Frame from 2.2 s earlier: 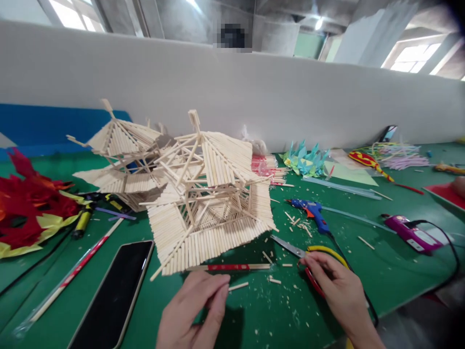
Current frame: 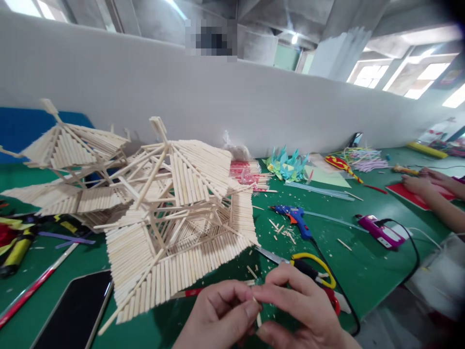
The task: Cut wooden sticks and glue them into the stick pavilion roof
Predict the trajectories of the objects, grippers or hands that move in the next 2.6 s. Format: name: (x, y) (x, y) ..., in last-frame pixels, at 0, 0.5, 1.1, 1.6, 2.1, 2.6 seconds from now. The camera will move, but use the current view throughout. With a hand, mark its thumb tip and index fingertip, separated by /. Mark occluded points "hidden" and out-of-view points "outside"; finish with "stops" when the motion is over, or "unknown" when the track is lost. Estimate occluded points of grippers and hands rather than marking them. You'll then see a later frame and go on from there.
short wooden stick: (258, 316) (213, 201) (201, 198) (212, 203) (257, 281) (241, 299)
right hand: (262, 331)/(255, 291) (228, 214)/(216, 192) (216, 208)/(202, 191) (228, 212)/(215, 193) (263, 290)/(256, 276) (277, 269)/(272, 261)

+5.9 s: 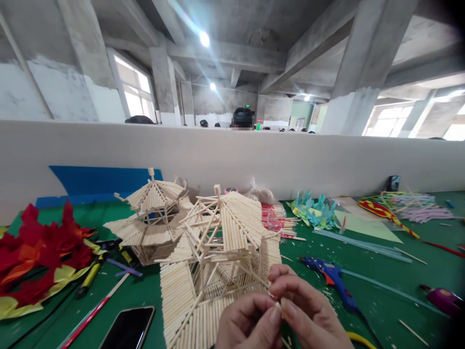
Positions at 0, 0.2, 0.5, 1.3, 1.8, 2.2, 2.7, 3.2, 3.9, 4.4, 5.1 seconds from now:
short wooden stick: (278, 305) (270, 300) (264, 283) (246, 244) (247, 243) (247, 242) (247, 244) (247, 244) (289, 264) outside hidden
right hand: (284, 314)/(274, 301) (276, 315)/(267, 296) (272, 287)/(262, 279) (259, 251)/(248, 240) (256, 251)/(248, 241) (256, 250)/(249, 242) (256, 253)/(247, 242) (256, 250)/(246, 242) (292, 267)/(294, 267) (313, 312)/(307, 310) outside

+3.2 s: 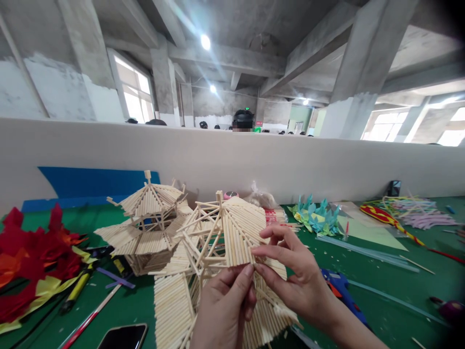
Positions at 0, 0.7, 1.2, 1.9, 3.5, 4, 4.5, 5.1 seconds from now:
short wooden stick: (253, 258) (301, 282) outside hidden hidden hidden hidden hidden
short wooden stick: hidden hidden hidden hidden outside outside (267, 298) (258, 266)
right hand: (263, 265)/(253, 256) (303, 285)/(307, 285) (322, 330)/(316, 327) outside outside outside (276, 310)/(273, 308) (266, 277)/(261, 278)

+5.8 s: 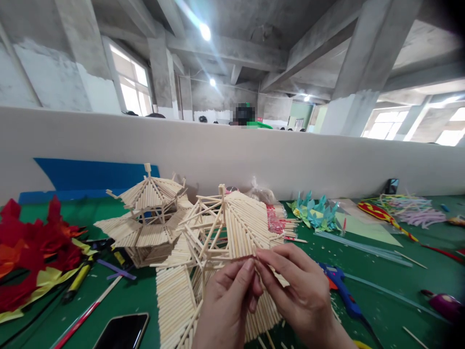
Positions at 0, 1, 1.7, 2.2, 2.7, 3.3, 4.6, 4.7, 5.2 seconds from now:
red and yellow handled scissors: (360, 345) (360, 345) (360, 345) (360, 345) (360, 345) (360, 345) (360, 345) (360, 345) outside
short wooden stick: (255, 250) (257, 253) (260, 252) (274, 338) outside outside outside outside outside
left hand: (258, 263)/(262, 281) (260, 262)/(260, 262) (263, 255)/(259, 258) unknown
right hand: (265, 269)/(257, 254) (278, 262)/(255, 254) (278, 263)/(257, 254) (371, 299)/(371, 292) outside outside outside outside outside

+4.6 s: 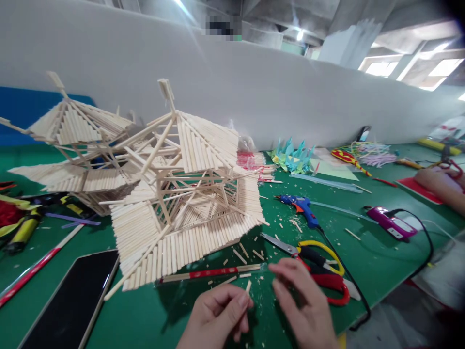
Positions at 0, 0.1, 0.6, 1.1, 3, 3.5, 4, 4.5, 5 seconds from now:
red and yellow handled scissors: (301, 255) (301, 255) (301, 255) (291, 295) hidden hidden (257, 311) stops
short wooden stick: (248, 288) (248, 282) (243, 274) (241, 277) hidden hidden (237, 298) (239, 289) (236, 295)
left hand: (253, 292)/(252, 311) (255, 285)/(253, 307) (244, 276)/(246, 296) (240, 281)/(244, 299) unknown
right hand: (279, 283)/(271, 270) (310, 263)/(306, 250) (320, 261)/(313, 253) (317, 345)/(298, 285) unknown

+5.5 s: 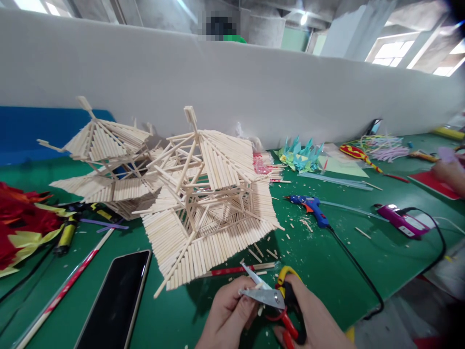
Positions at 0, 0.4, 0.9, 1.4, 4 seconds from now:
left hand: (257, 298)/(267, 310) (258, 295)/(266, 315) (257, 301)/(271, 312) (259, 295)/(269, 305) (249, 290)/(259, 304)

